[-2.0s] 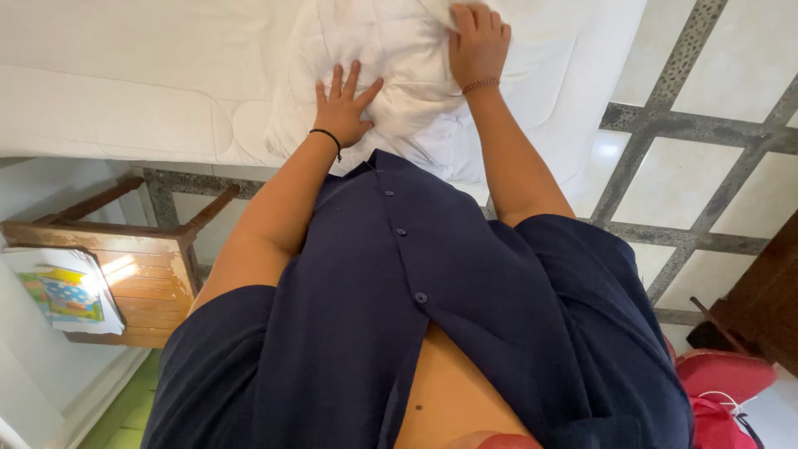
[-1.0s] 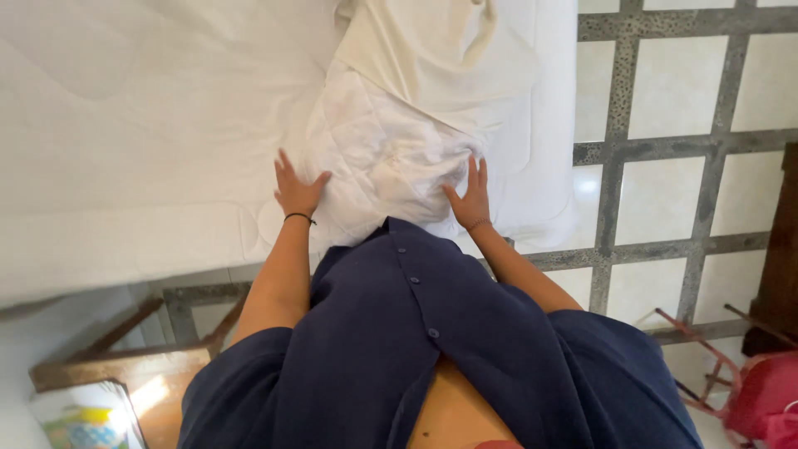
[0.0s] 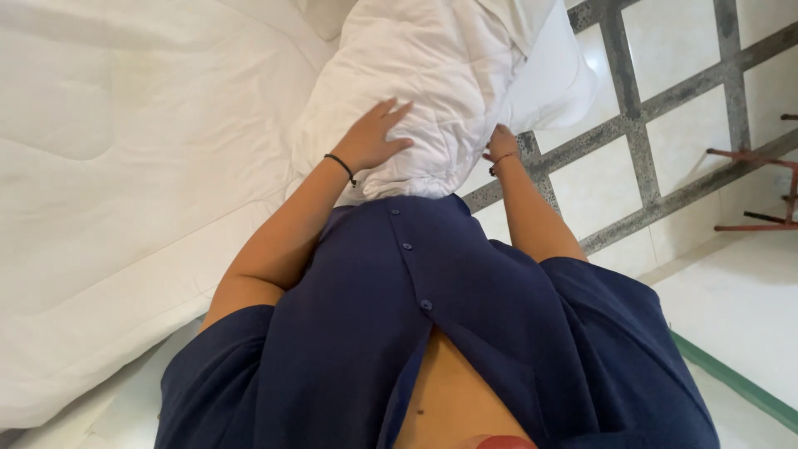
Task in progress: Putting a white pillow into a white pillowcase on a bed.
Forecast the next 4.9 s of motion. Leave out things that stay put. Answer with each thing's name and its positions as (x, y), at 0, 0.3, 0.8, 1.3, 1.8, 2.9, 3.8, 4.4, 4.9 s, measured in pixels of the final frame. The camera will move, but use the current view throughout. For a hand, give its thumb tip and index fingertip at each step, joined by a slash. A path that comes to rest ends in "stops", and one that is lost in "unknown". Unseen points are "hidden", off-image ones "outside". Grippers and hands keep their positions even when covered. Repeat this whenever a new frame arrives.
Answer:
white quilted pillow: (411, 87) (427, 94) (451, 83) (453, 77) (449, 90) (438, 90) (359, 135) (372, 153) (394, 156)
off-white pillowcase: (517, 19) (524, 34) (519, 6) outside outside outside (258, 95) (248, 90) (256, 83)
left hand: (411, 144)/(410, 101) (406, 139)/(400, 103) (420, 31)/(426, 8) (417, 27)/(419, 25) (403, 52)/(405, 51) (378, 48)/(378, 51) (289, 138)/(288, 134) (312, 149)/(315, 144) (319, 176)/(322, 176)
right hand: (489, 128)/(486, 124) (514, 87)/(527, 74) (499, 33)/(498, 30) (483, 2)/outside unknown

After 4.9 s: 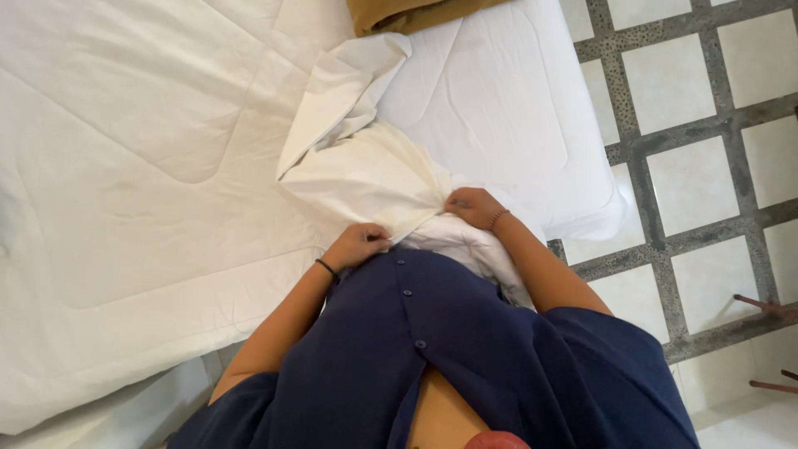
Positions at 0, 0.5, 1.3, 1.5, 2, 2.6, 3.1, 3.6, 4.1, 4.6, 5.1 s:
white quilted pillow: (455, 237) (459, 243) (515, 180) (496, 179) (483, 168) (482, 175) (463, 199) (465, 234) (476, 223) (468, 226) (468, 216)
off-white pillowcase: (355, 156) (365, 158) (541, 81) (536, 80) (501, 77) (513, 78) (523, 126) (526, 173) (542, 170) (546, 182) (554, 175)
left hand: (387, 240)/(389, 241) (384, 231)/(377, 245) (484, 77)/(456, 58) (513, 127)/(494, 91) (474, 126)/(465, 92) (486, 138)/(483, 99) (489, 149)/(493, 118) (499, 205)/(520, 180) (491, 204)/(508, 182) (490, 209)/(506, 190) (497, 201)/(515, 180)
right hand: (451, 204)/(450, 200) (480, 218)/(485, 217) (555, 184)/(549, 187) (532, 187)/(539, 179) (493, 164)/(507, 153) (502, 193)/(535, 203) (462, 232)/(483, 238) (487, 286)/(495, 295) (544, 250)/(550, 239) (508, 254)/(513, 247) (507, 239)/(512, 234)

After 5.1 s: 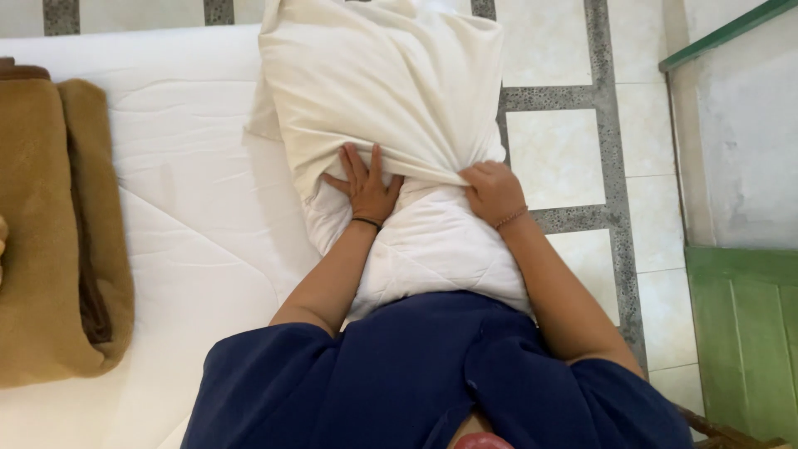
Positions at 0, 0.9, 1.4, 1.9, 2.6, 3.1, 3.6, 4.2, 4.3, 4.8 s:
white quilted pillow: (418, 224) (418, 235) (417, 227) (463, 241) (465, 247) (444, 237) (450, 243) (431, 232) (428, 229) (420, 224)
off-white pillowcase: (384, 87) (392, 107) (366, 117) (341, 140) (315, 180) (263, 145) (300, 139) (326, 134) (371, 120) (386, 87)
left hand: (401, 174)/(377, 143) (306, 209)/(311, 196) (317, 221)/(316, 215) (348, 183)/(327, 169) (410, 221)/(417, 205) (379, 205)/(381, 204) (349, 93)/(348, 105) (410, 139)/(399, 116) (412, 147)/(408, 118) (395, 166)/(383, 139)
right hand: (469, 182)/(463, 173) (476, 188)/(479, 186) (490, 183)/(484, 170) (456, 225)/(440, 188) (418, 231)/(419, 196) (552, 223)/(553, 192) (477, 294)/(501, 284) (399, 299)/(413, 272) (424, 262)/(429, 253) (461, 135)/(457, 127)

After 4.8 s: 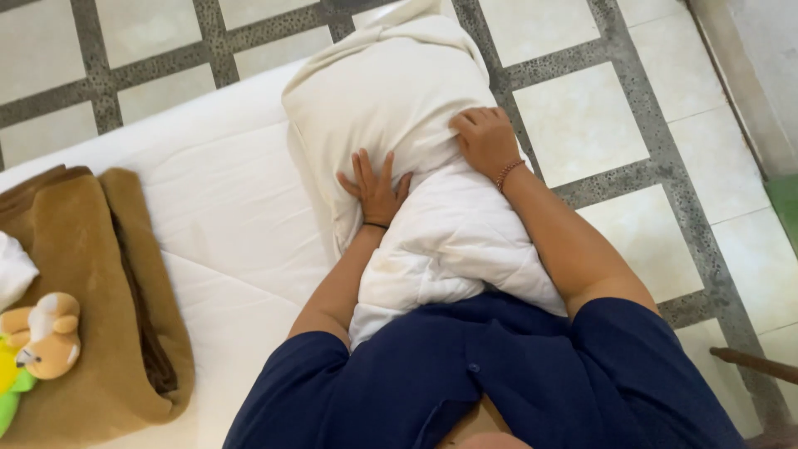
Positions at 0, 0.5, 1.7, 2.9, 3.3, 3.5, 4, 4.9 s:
white quilted pillow: (443, 224) (444, 232) (460, 236) (466, 251) (459, 229) (453, 226) (453, 216) (442, 221)
off-white pillowcase: (380, 106) (401, 104) (418, 114) (430, 155) (398, 125) (395, 117) (398, 112) (393, 126)
left hand: (409, 176)/(390, 153) (408, 191)/(396, 163) (418, 176)/(406, 146) (428, 188)/(421, 160) (415, 189)/(420, 168) stops
right hand: (460, 131)/(454, 124) (474, 184)/(469, 182) (494, 176)/(496, 176) (509, 186)/(512, 179) (508, 124)/(502, 101) (484, 103)/(481, 82) (500, 95)/(498, 95) (456, 133)/(461, 130)

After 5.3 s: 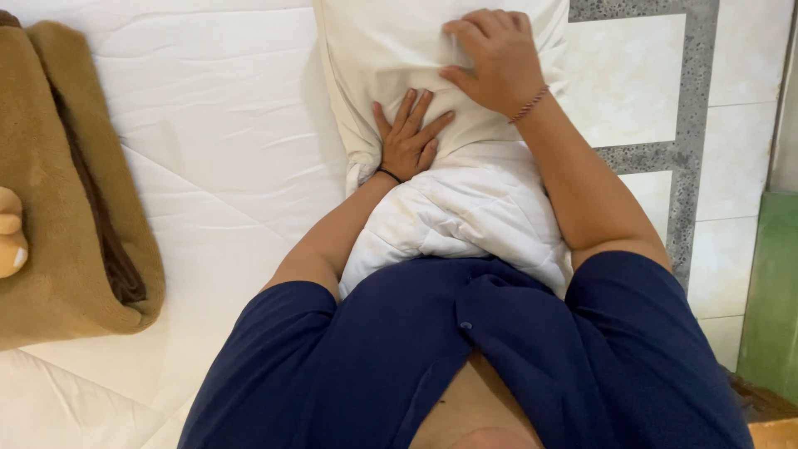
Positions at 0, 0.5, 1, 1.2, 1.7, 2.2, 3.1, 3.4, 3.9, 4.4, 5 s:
white quilted pillow: (455, 200) (455, 211) (471, 188) (470, 191) (465, 195) (474, 220) (474, 212) (460, 195) (454, 195) (510, 171) (454, 255)
off-white pillowcase: (430, 69) (444, 73) (438, 75) (439, 82) (451, 80) (479, 115) (460, 59) (449, 47) (441, 56) outside (422, 121)
left hand: (435, 137)/(450, 115) (433, 141)/(439, 128) (434, 132)/(449, 111) (435, 131)/(450, 109) (445, 135)/(450, 101) (415, 162)/(420, 156) (399, 176)/(405, 166) (365, 167)/(372, 156) (350, 187)/(346, 183) (439, 143)/(448, 112) (393, 138)/(357, 76)
right hand: (449, 70)/(455, 40) (459, 106)/(456, 102) (560, 81)/(564, 91) (563, 116)/(569, 91) (540, 134)/(546, 140) (555, 175)/(562, 181) (569, 136)/(567, 133) (567, 137)/(575, 123) (560, 151)/(542, 154) (606, 140)/(607, 29) (397, 212)/(393, 164)

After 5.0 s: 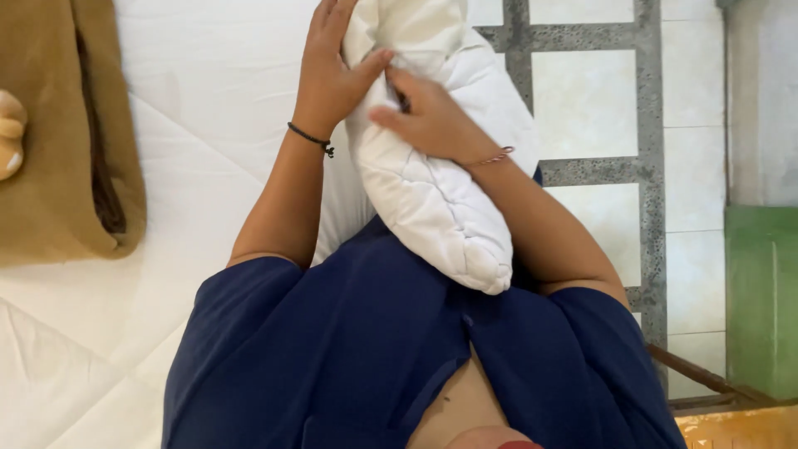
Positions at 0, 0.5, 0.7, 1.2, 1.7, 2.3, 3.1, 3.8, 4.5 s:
white quilted pillow: (436, 168) (434, 150) (431, 149) (432, 193) (434, 153) (445, 163) (463, 159) (450, 181) (447, 151)
off-white pillowcase: (409, 27) (391, 23) (399, 21) (394, 35) (393, 47) (409, 52) (406, 65) (418, 77) (396, 1)
left hand: (385, 51)/outside (377, 68)/outside (373, 66)/outside (350, 96)/(373, 83) (334, 98)/(340, 85) (354, 123)/(353, 126) (393, 154)/(374, 156) (448, 87)/(444, 44) (405, 74)/(385, 33)
right hand: (385, 110)/(383, 71) (454, 27)/(458, 11) (453, 32)/(454, 32) (417, 103)/(418, 108) (454, 71)/(445, 45) (486, 99)/(494, 99) (517, 77)/(519, 75) (502, 141)/(500, 140) (523, 92)/(524, 85)

